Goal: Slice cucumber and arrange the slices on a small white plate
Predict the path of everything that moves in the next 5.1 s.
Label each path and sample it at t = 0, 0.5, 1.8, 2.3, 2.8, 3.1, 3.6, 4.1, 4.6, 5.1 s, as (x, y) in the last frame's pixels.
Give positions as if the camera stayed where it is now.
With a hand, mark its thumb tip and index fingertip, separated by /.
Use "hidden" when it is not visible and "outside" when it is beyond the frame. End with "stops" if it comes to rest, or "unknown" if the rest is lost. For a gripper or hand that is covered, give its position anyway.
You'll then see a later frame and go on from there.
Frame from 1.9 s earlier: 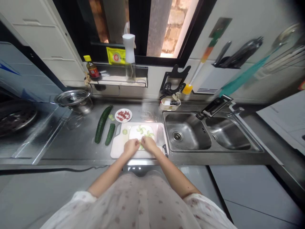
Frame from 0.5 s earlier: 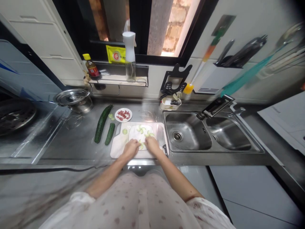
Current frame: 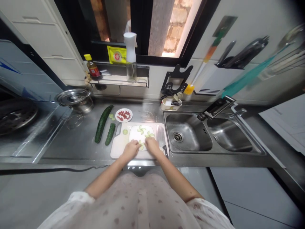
thin cucumber slice: (125, 132) (125, 132) (125, 132) (130, 132) (134, 132) (135, 134) (135, 134) (134, 133) (134, 132) (135, 130)
left hand: (138, 147)/(140, 148) (137, 147)/(140, 148) (125, 132)/(123, 133) (129, 131)/(127, 130) (134, 132)/(132, 129) (132, 131)/(133, 131) (135, 132)/(134, 128) (135, 133)/(132, 126) (135, 132)/(134, 124) (134, 131)/(135, 126)
right hand: (145, 143)/(146, 143) (145, 142)/(145, 143) (146, 139)/(145, 141) (141, 134)/(139, 135) (136, 131)/(136, 133) (138, 130)/(137, 132) (137, 133)/(136, 135) stops

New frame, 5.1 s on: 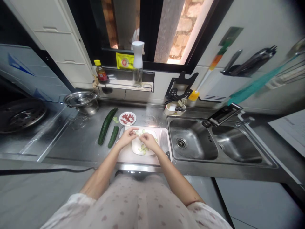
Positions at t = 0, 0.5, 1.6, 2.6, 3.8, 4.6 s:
thin cucumber slice: (139, 134) (138, 136) (136, 140) stops
left hand: (137, 135)/(138, 130) (135, 137)/(138, 132) (134, 137)/(134, 135) (135, 138)/(136, 136) (136, 138)/(137, 136) (134, 142)/(137, 142)
right hand: (140, 137)/(140, 140) (140, 139)/(140, 142) (138, 141)/(138, 141) (138, 142)/(137, 141) (138, 141)/(137, 141) (139, 144)/(139, 144)

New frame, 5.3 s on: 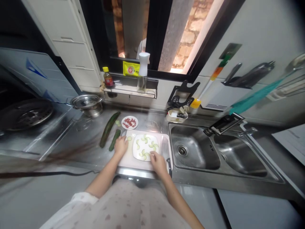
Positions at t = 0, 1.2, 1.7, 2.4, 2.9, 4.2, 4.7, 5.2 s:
thin cucumber slice: (129, 139) (133, 138) (143, 139) (144, 142) (144, 141) (139, 142) stops
left hand: (127, 141)/(126, 137) (133, 136)/(132, 135) (142, 140)/(140, 136) (141, 137)/(140, 139) (143, 139)/(146, 143) (136, 142)/(136, 139) (134, 144)/(136, 142) (134, 143)/(135, 142)
right hand: (152, 154)/(149, 153) (153, 153)/(151, 152) (147, 139)/(145, 136) (146, 138)/(145, 141) (146, 139)/(146, 141) (142, 141)/(141, 142) stops

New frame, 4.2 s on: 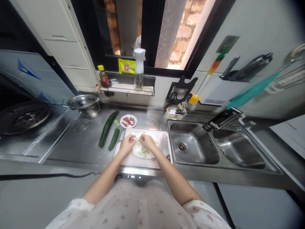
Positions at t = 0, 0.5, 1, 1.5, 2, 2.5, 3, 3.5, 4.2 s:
left hand: (135, 140)/(135, 137) (134, 142)/(135, 140) (133, 142)/(135, 140) (135, 146)/(138, 142) (135, 146)/(138, 144) (135, 145)/(137, 144) (135, 145)/(137, 145) (135, 145)/(137, 145) (132, 136)/(135, 134)
right hand: (141, 139)/(140, 140) (140, 140)/(140, 141) (140, 140)/(140, 140) (140, 140)/(140, 140) (143, 140)/(142, 140) (143, 141)/(142, 141) (143, 142)/(142, 142) (148, 144)/(147, 144) (151, 147)/(150, 149)

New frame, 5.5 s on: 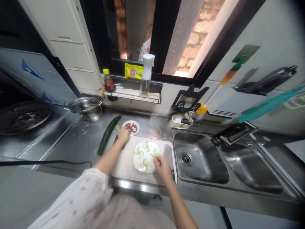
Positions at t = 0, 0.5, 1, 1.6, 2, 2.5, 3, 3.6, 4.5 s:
small red garnish piece: hidden hidden hidden hidden hidden hidden (127, 130) (135, 132) (145, 142)
left hand: (129, 133)/(132, 131) (127, 133)/(129, 133) (129, 131)/(129, 133) (126, 133)/(127, 134) (128, 135)/(129, 135) (129, 134)/(130, 136) (127, 132)/(130, 131) (138, 134)/(138, 131) (144, 143)/(145, 138)
right hand: (156, 159)/(153, 160) (156, 159)/(153, 161) (156, 159)/(153, 160) (152, 155)/(150, 156) (151, 154)/(149, 156) (152, 155)/(150, 156) (151, 154)/(149, 156) (149, 143)/(147, 143) (146, 143)/(145, 145)

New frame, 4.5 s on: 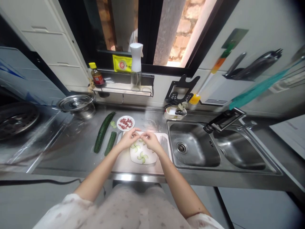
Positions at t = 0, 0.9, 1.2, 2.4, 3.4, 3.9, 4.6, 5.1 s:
small red garnish piece: (140, 135) (145, 139) (144, 140) (144, 140) hidden hidden hidden hidden
left hand: (139, 136)/(141, 131) (137, 137)/(138, 135) (139, 139)/(140, 137) (141, 138)/(142, 137) (140, 138)/(141, 138) (126, 130)/(126, 130) (126, 127)/(124, 128) (126, 127)/(125, 128)
right hand: (142, 136)/(141, 138) (147, 138)/(147, 140) (146, 139)/(146, 140) (146, 139)/(146, 139) (148, 138)/(147, 139) (153, 146)/(152, 148) stops

